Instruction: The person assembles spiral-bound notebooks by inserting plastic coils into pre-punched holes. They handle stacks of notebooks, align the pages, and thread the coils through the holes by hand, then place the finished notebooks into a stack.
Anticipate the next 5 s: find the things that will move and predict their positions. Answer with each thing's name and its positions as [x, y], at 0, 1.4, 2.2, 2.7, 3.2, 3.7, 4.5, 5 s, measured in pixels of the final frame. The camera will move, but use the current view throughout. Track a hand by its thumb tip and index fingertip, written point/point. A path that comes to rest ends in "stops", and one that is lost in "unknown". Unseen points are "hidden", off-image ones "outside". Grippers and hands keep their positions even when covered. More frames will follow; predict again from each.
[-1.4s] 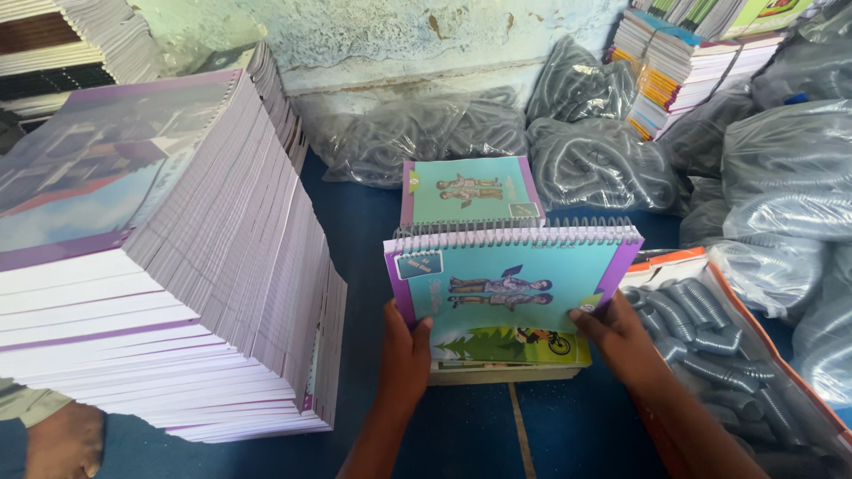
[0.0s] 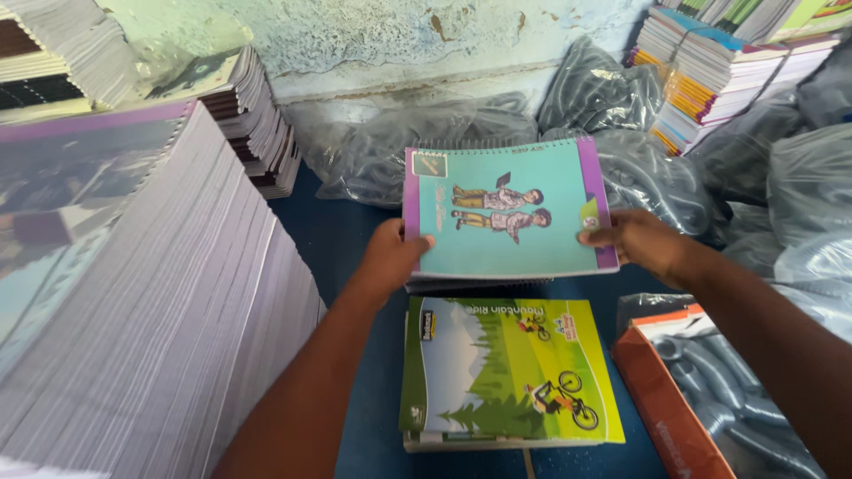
teal spiral-bound notebook: [506, 210] [481, 211] [476, 214] stops
left hand: [430, 240]/[430, 232] [421, 230]/[420, 235] [414, 235]/[408, 240] [413, 237]/[407, 243] [425, 256]/[415, 241] [452, 426]/[410, 354] [435, 434]/[404, 375] [427, 464]/[422, 414]
right hand: [584, 238]/[576, 234] [545, 226]/[546, 227] [540, 234]/[558, 242] [539, 234]/[549, 241] [561, 238]/[583, 233] [568, 384]/[588, 348] [563, 425]/[576, 364] [566, 432]/[589, 354]

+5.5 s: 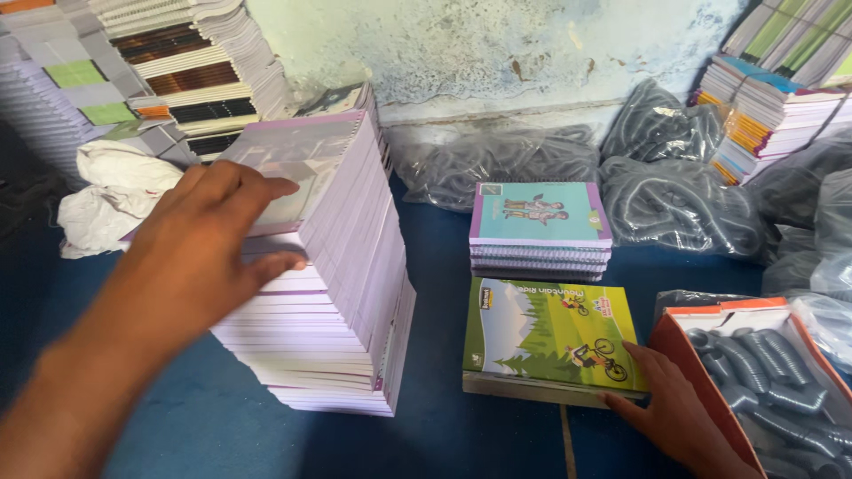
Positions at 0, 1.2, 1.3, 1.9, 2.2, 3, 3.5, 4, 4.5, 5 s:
purple unbound notebook with house cover: [280, 170] [268, 167] [269, 166] [261, 164] [265, 159] [257, 165] [262, 155] [298, 144] [575, 268] [595, 400]
left hand: [299, 263]/[291, 188] [275, 247]/[281, 212] [273, 243]/[277, 213] [269, 237]/[247, 197] [269, 224]/[226, 236] [209, 188]/[269, 206] [242, 177]/[259, 170] [254, 185]/[269, 175] [447, 305]/[463, 279] [491, 399]/[501, 377]
right hand: [606, 397]/[626, 342] [606, 401]/[627, 348] [603, 398]/[626, 343] [475, 283]/[493, 234] [332, 227]/[321, 151] [309, 208]/[298, 172] [313, 209]/[301, 172] [510, 205]/[515, 154] [727, 262]/[666, 264] [677, 370]/[659, 361]

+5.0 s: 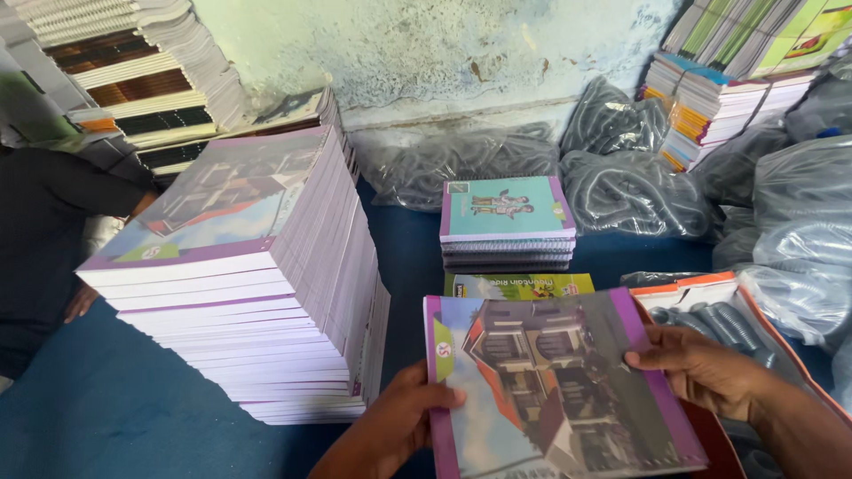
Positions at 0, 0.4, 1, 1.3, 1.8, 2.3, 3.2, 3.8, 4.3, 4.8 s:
purple unbound notebook with house cover: [556, 386] [547, 283] [543, 294] [542, 291] [546, 285] [541, 291] [543, 285] [540, 291] [530, 285] [531, 329]
left hand: [458, 393]/[468, 372] [463, 308]/[466, 286] [467, 300]/[450, 274] [464, 300]/[452, 280] [463, 297]/[455, 285] [461, 304]/[450, 283] [457, 304]/[451, 289] [457, 307]/[449, 289] [454, 291]/[450, 282] [459, 328]/[461, 326]
right hand: [629, 351]/[614, 345] [624, 297]/[623, 275] [612, 304]/[613, 285] [612, 304]/[609, 290] [606, 307]/[608, 295] [606, 308]/[607, 293] [604, 304]/[606, 290] [598, 314]/[600, 304] [599, 307]/[595, 295] [597, 327]/[598, 330]

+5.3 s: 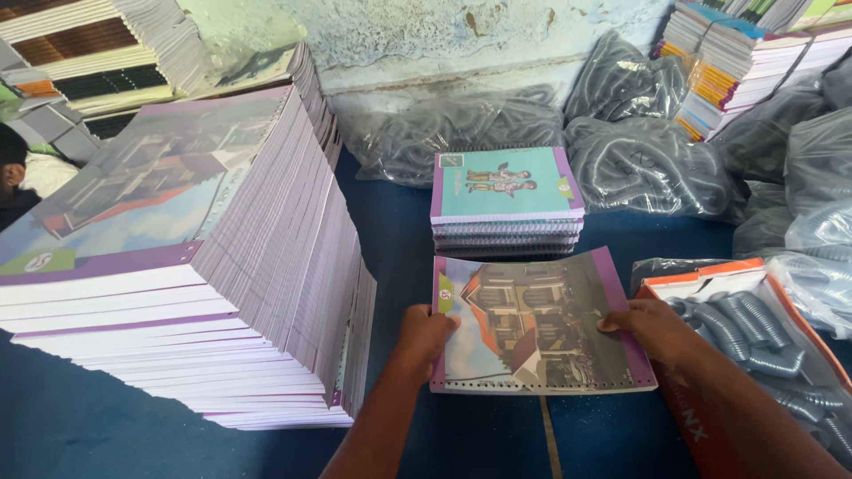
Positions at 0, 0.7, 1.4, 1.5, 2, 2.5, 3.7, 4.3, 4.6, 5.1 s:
clear grey plastic binding coil: hidden hidden hidden hidden hidden hidden outside outside outside [541, 469]
left hand: [456, 318]/[458, 316] [459, 323]/[450, 316] [464, 329]/[433, 313] [463, 328]/[426, 315] [438, 334]/[404, 324] [439, 406]/[415, 382] outside/[567, 458] outside/[551, 467] outside/[553, 476] [534, 478]/[533, 448]
right hand: [604, 321]/[604, 326] [598, 337]/[647, 279] [601, 334]/[605, 323] [601, 326]/[601, 324] [719, 322]/[707, 320] [759, 444]/[758, 419] outside/[559, 464] outside outside outside/[564, 477]

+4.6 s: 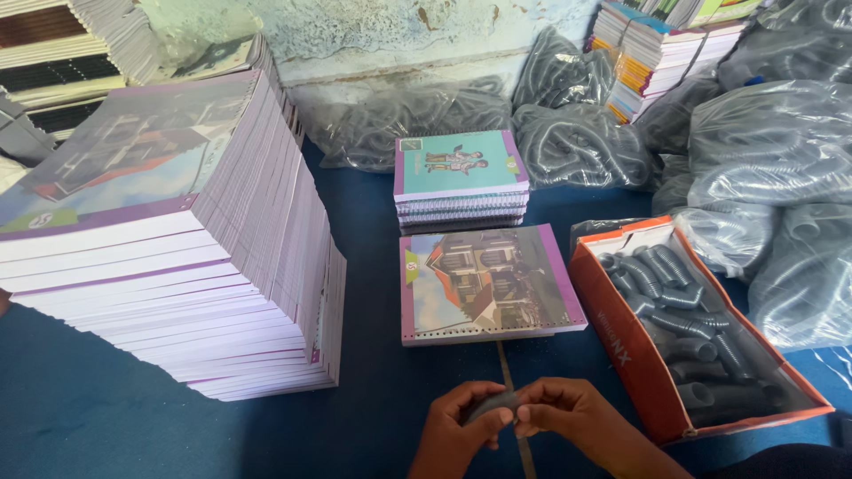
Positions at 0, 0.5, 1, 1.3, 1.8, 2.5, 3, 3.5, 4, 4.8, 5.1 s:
clear grey plastic binding coil: [495, 406] [493, 391] [494, 401] [487, 395] [490, 401] [496, 403] [507, 387] [505, 393] [516, 389] [487, 405] [479, 403]
left hand: [505, 410]/[504, 394] [487, 396]/[488, 377] [480, 410]/[484, 388] [463, 405]/[458, 395] [460, 406]/[466, 402] [474, 406]/[479, 398] [494, 404]/[494, 397] [455, 414]/[453, 414] [427, 419]/[419, 402] [464, 410]/[454, 416] [464, 407]/[453, 418]
right hand: [525, 408]/[510, 406] [533, 395]/[513, 396] [536, 387]/[522, 393] [533, 387]/[522, 397] [526, 397]/[517, 403] [522, 393]/[511, 401] [529, 377]/[512, 385] [567, 364]/[563, 372] [635, 355]/[628, 352] [530, 386]/[521, 394] [516, 396]/[513, 390]

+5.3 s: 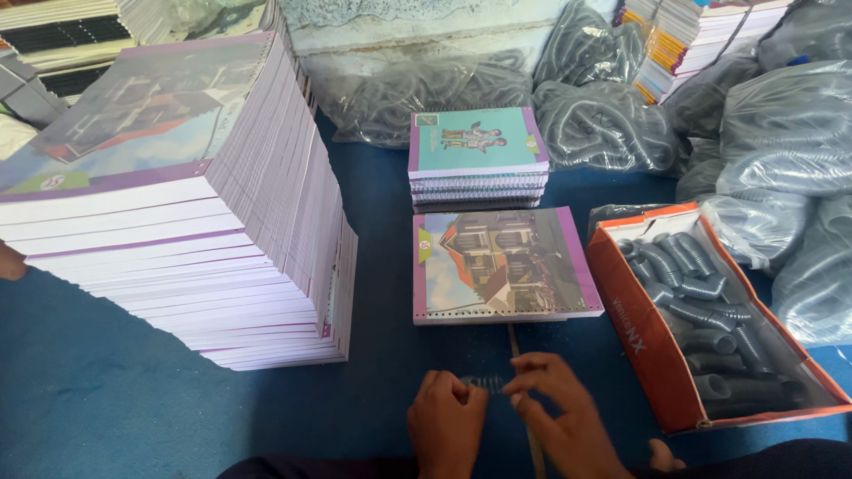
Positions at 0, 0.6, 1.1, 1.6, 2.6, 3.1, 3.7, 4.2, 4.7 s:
clear grey plastic binding coil: [483, 385] [501, 395] [507, 378] [510, 378] [512, 381] [508, 384] [509, 386] [488, 369] [490, 356]
left hand: [474, 389]/[463, 402] [497, 393]/[488, 401] [499, 397]/[502, 382] [494, 388]/[488, 374] [482, 378]/[484, 363] [474, 377]/[476, 369] [488, 389]/[490, 392] [403, 379]/[398, 379] [350, 378]/[347, 383]
right hand: [520, 398]/[511, 388] [509, 390]/[504, 405] [515, 384]/[507, 383] [533, 379]/[522, 385] [541, 386]/[537, 393] [540, 388]/[539, 397] [536, 381]/[520, 383] [579, 356]/[562, 357] [622, 340]/[613, 341]

